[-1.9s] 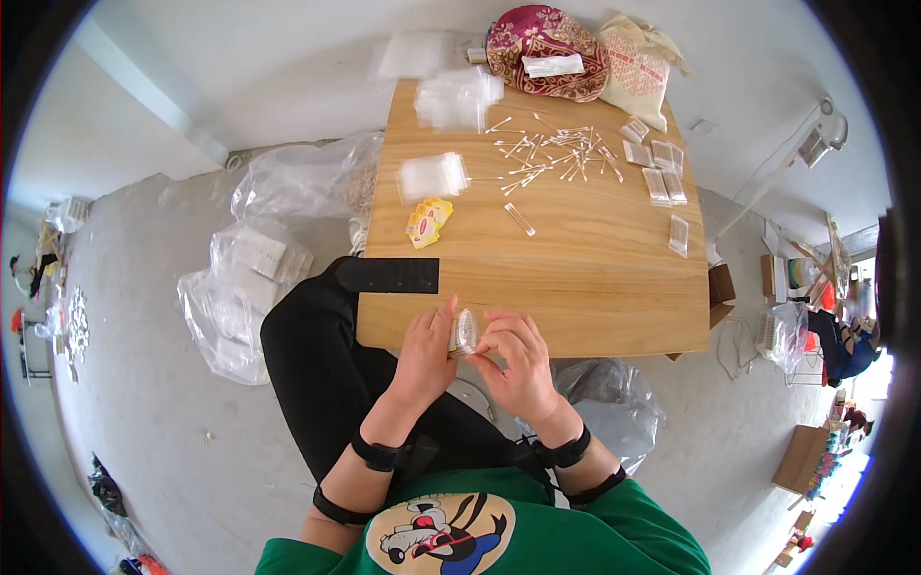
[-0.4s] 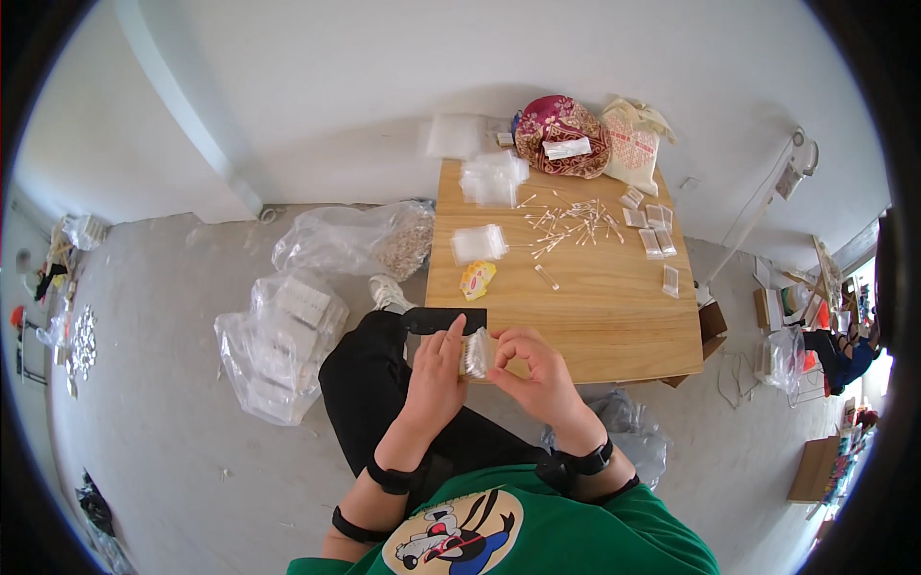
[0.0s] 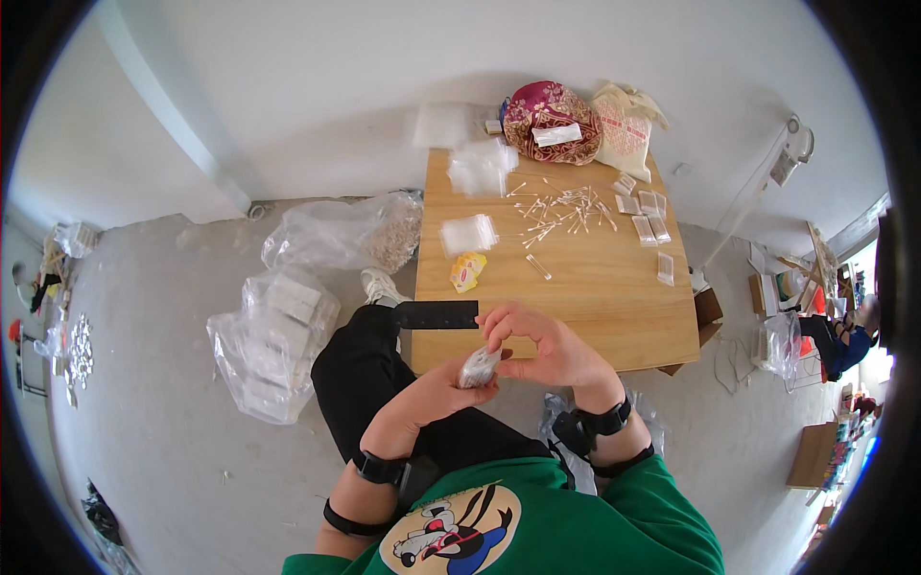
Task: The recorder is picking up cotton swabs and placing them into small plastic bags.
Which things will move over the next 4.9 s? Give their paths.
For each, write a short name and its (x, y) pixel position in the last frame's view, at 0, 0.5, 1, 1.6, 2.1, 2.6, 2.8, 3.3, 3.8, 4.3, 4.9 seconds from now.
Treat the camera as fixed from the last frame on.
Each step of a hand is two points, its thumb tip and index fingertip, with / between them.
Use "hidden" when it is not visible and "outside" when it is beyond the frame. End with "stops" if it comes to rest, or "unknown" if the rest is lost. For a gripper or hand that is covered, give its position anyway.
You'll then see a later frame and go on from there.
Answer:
small clear bag filled with cotton swabs: (479, 368) (479, 351) (475, 343) (463, 342) (460, 341) (460, 339) (461, 339) (458, 339) (463, 343) (472, 347) (482, 349)
left hand: (496, 391)/(501, 368) (492, 377)/(500, 357) (477, 359)/(483, 348) (454, 343)/(457, 335) (447, 342)/(448, 340) (452, 342)/(451, 339) (456, 342)/(454, 339) (458, 343)/(456, 339) (453, 346)/(449, 342) (465, 349)/(469, 340) (473, 350)/(475, 344)
right hand: (499, 366)/(498, 350) (489, 333)/(500, 325) (479, 334)/(485, 329) (472, 341)/(476, 337) stops

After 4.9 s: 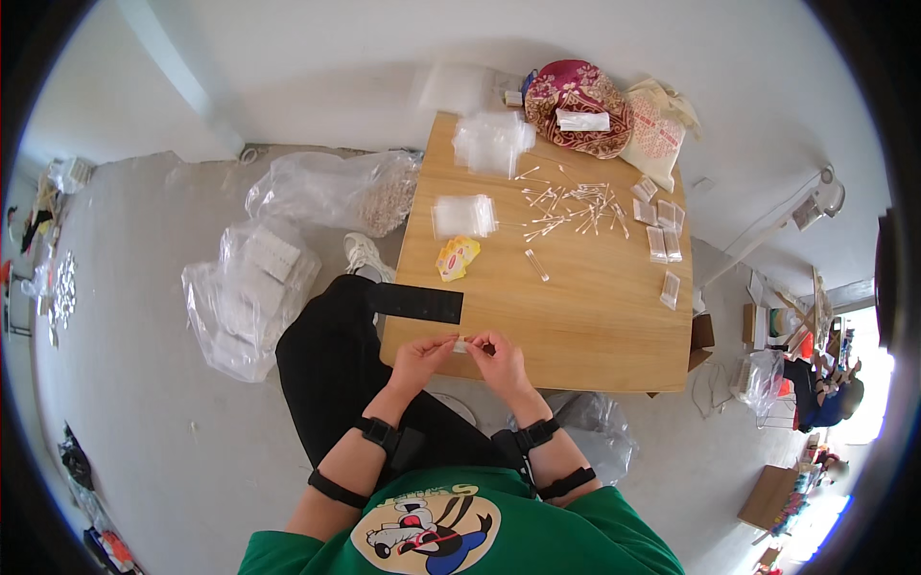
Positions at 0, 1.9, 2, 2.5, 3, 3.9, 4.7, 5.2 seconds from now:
small clear bag filled with cotton swabs: (460, 345) (470, 378) (476, 375) (475, 374) (479, 376) (471, 380) (463, 399) (453, 345)
left hand: (450, 345)/(454, 337) (456, 380)/(447, 370) (458, 387)/(448, 377) (461, 368)/(454, 360) (465, 386)/(460, 368) (453, 364)/(446, 355) (448, 369)/(446, 350) (452, 333)/(451, 328)
right hand: (468, 346)/(474, 345) (495, 343)/(497, 346) (501, 340)/(503, 343) (501, 341)/(504, 344) (503, 335)/(505, 337) (493, 352)/(504, 352) (488, 348)/(496, 350) (472, 329)/(481, 328)

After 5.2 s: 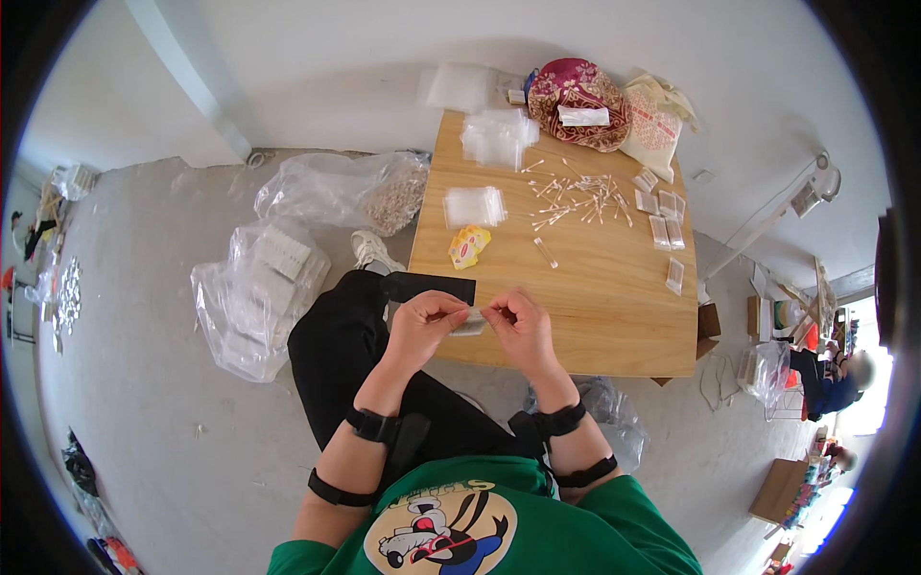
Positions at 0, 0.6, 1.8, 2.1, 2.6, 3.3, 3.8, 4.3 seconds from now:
small clear bag filled with cotton swabs: (469, 322) (466, 324) (609, 297) (614, 287) (667, 271) stops
small empty clear zip bag: hidden hidden hidden hidden hidden (462, 212) (464, 205) (484, 308)
left hand: (466, 314)/(465, 310) (452, 324)/(448, 321) (483, 322)/(486, 309) (479, 325)/(481, 310) (482, 327)/(484, 313) (478, 236)/(467, 220) (459, 225)/(460, 207) (473, 304)/(483, 295)
right hand: (485, 310)/(494, 309) (481, 324)/(488, 322) (601, 291)/(600, 298) (624, 305)/(618, 307) (666, 284)/(662, 284) (598, 284)/(602, 277) (596, 281)/(599, 275) (569, 293)/(558, 297)

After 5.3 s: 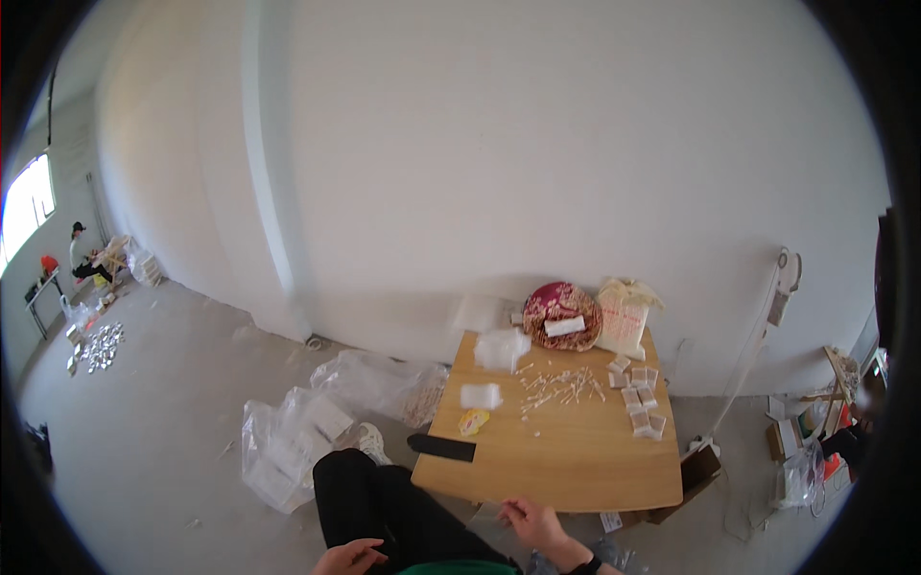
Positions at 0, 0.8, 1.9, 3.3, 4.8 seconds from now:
small empty clear zip bag: (491, 512) (390, 479) (427, 481) (427, 445) (427, 445)
left hand: (376, 554)/(382, 542) (397, 491)/(412, 497) (427, 495)/(423, 500) (392, 461)/(395, 444) (369, 389)/(349, 391)
right hand: (508, 508)/(504, 508) (421, 500)/(405, 484) (440, 494)/(438, 489) (507, 479)/(512, 467) (514, 494)/(518, 483)

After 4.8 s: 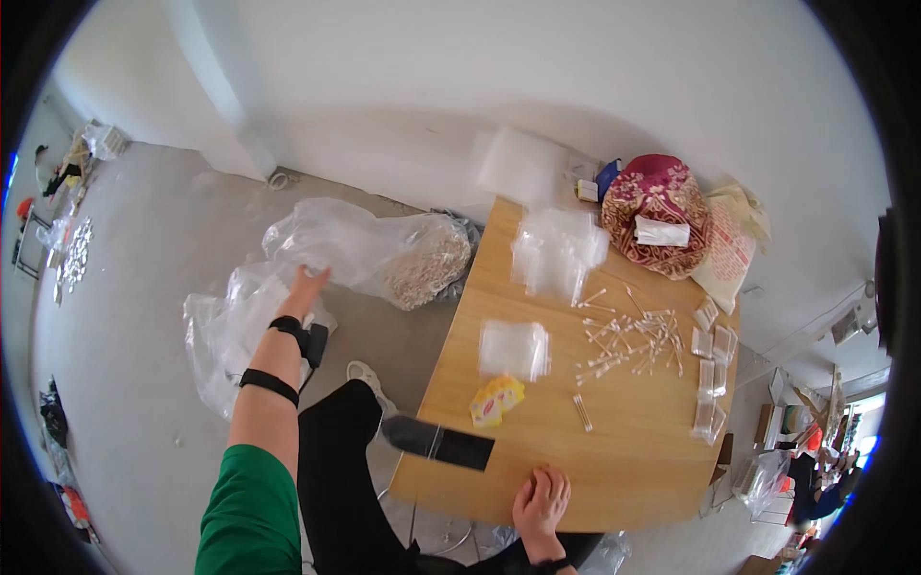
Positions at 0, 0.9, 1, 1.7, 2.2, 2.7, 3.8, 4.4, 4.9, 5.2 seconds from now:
large clear plastic sack of loose cotton swabs: (368, 252) (379, 239) (365, 225) (233, 25) (757, 383) (714, 394) (659, 366) (699, 324) (764, 330) (762, 310)
left hand: (334, 268)/(310, 266) (336, 177)/(343, 170) (327, 131)/(335, 124) unknown
right hand: (530, 484)/(538, 472) (533, 493)/(540, 480) (530, 486)/(537, 474) (478, 449)/(508, 414) (594, 556)/(593, 526) (706, 499)/(709, 496) (702, 450)/(741, 430) (774, 382)/(775, 377) (844, 314)/(843, 316) (874, 277)/(870, 288)

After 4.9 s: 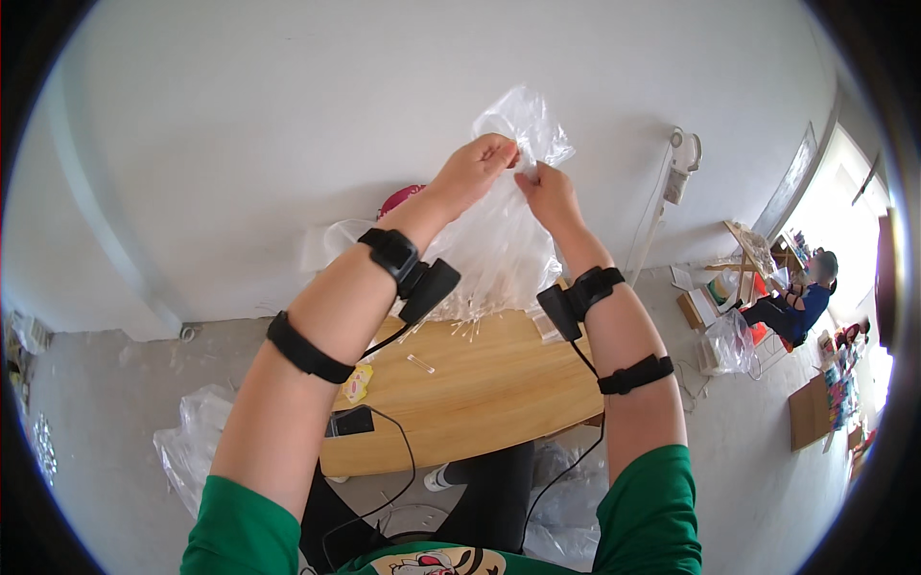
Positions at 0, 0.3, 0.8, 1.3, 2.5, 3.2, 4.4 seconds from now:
large clear plastic sack of loose cotton swabs: (489, 237) (466, 228) (464, 216) (457, 225) (465, 226) (471, 197) (490, 242)
left hand: (510, 147)/(512, 162) (376, 194)/(393, 203) (259, 398)/(270, 399) (486, 386)/(483, 328) (325, 359)/(320, 344) (311, 415)/(310, 406) (475, 221)/(477, 207)
right hand: (514, 178)/(526, 179) (521, 136)/(537, 143) (525, 75)/(542, 83) (489, 81)/(505, 86) (506, 147)/(501, 141) (532, 47)/(525, 40) (500, 235)/(528, 205)

